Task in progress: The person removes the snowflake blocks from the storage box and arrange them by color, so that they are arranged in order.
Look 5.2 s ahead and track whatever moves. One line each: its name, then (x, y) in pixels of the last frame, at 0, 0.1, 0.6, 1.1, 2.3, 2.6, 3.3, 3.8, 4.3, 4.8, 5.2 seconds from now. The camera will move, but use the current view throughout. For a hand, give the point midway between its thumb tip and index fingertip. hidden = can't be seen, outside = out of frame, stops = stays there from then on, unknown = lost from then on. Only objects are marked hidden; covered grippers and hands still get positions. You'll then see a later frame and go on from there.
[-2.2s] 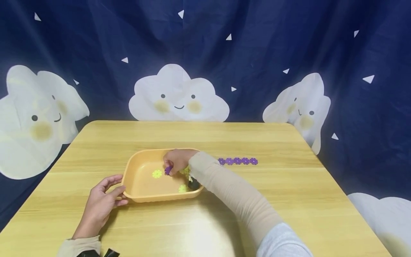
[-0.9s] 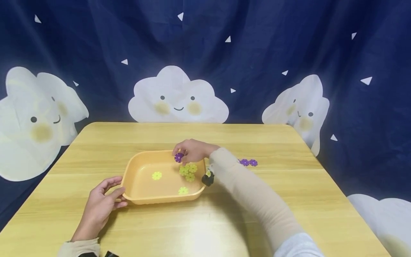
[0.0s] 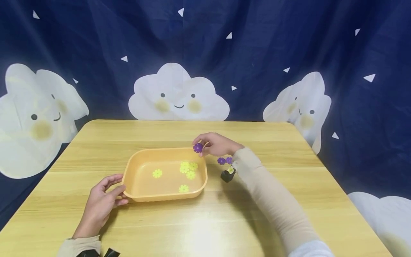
purple snowflake block: (198, 148) (201, 148) (213, 147) (226, 148) (250, 152) (255, 154) (262, 158) stops
right hand: (194, 151) (197, 151) (209, 149) (225, 149) (249, 154) (254, 155) (262, 159) (261, 161) (261, 162) (255, 154) (237, 149)

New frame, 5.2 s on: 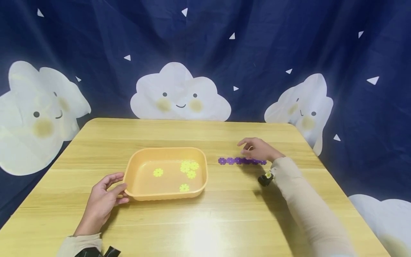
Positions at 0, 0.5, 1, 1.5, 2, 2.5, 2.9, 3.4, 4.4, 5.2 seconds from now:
yellow snowflake block: (158, 172) (158, 172) (158, 172) (158, 172) (158, 172) (158, 172) (158, 172) (159, 173) (162, 169) (174, 155)
right hand: (239, 150) (220, 147) (204, 146) (190, 142) (176, 149) (167, 163) (162, 168) (157, 174) (156, 173) (168, 159)

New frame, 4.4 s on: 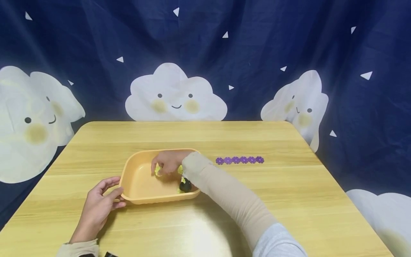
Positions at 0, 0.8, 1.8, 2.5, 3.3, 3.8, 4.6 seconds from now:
yellow snowflake block: (158, 171) (170, 157) (196, 150) (213, 154) (222, 164) (222, 169) (223, 172)
right hand: (152, 175) (164, 160) (193, 151) (210, 155) (219, 166) (220, 172) (221, 174)

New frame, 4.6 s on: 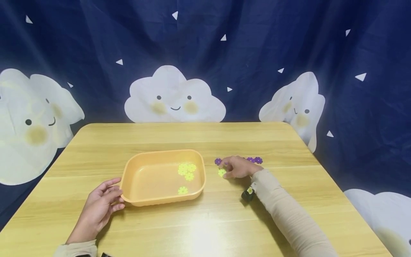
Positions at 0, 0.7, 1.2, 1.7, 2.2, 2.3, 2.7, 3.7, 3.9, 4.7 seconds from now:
yellow snowflake block: (182, 171) (182, 171) (182, 171) (182, 171) (182, 171) (181, 171) (166, 175) (167, 175) (167, 176) (173, 163)
right hand: (221, 174) (214, 166) (200, 152) (185, 146) (171, 155) (169, 157) (157, 162) (166, 177) (166, 178) (168, 165)

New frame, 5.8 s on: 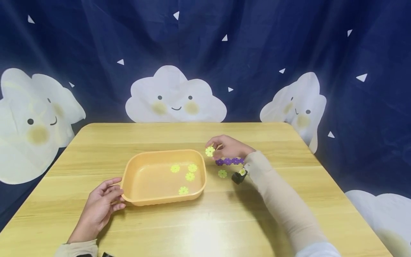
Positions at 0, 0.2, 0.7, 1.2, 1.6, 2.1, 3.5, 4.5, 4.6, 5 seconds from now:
yellow snowflake block: (210, 151) (216, 153) (226, 158) (230, 165) (231, 170) stops
right hand: (208, 154) (214, 154) (225, 160) (228, 168) (229, 172) (229, 174) (212, 159) (183, 149) (180, 150) (170, 158)

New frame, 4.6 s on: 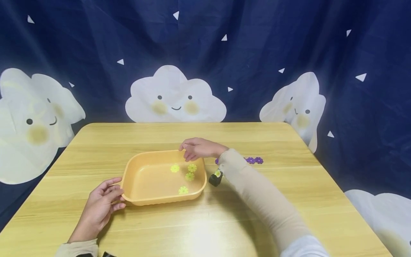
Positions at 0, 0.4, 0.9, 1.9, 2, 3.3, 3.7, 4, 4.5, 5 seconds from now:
yellow snowflake block: (175, 168) (175, 168) (172, 172) (172, 176) (172, 175) (181, 160) (192, 153) (202, 151) (216, 153) (230, 158)
right hand: (180, 149) (169, 158) (165, 168) (172, 179) (173, 177) (178, 161) (189, 153) (199, 150) (214, 153) (230, 159)

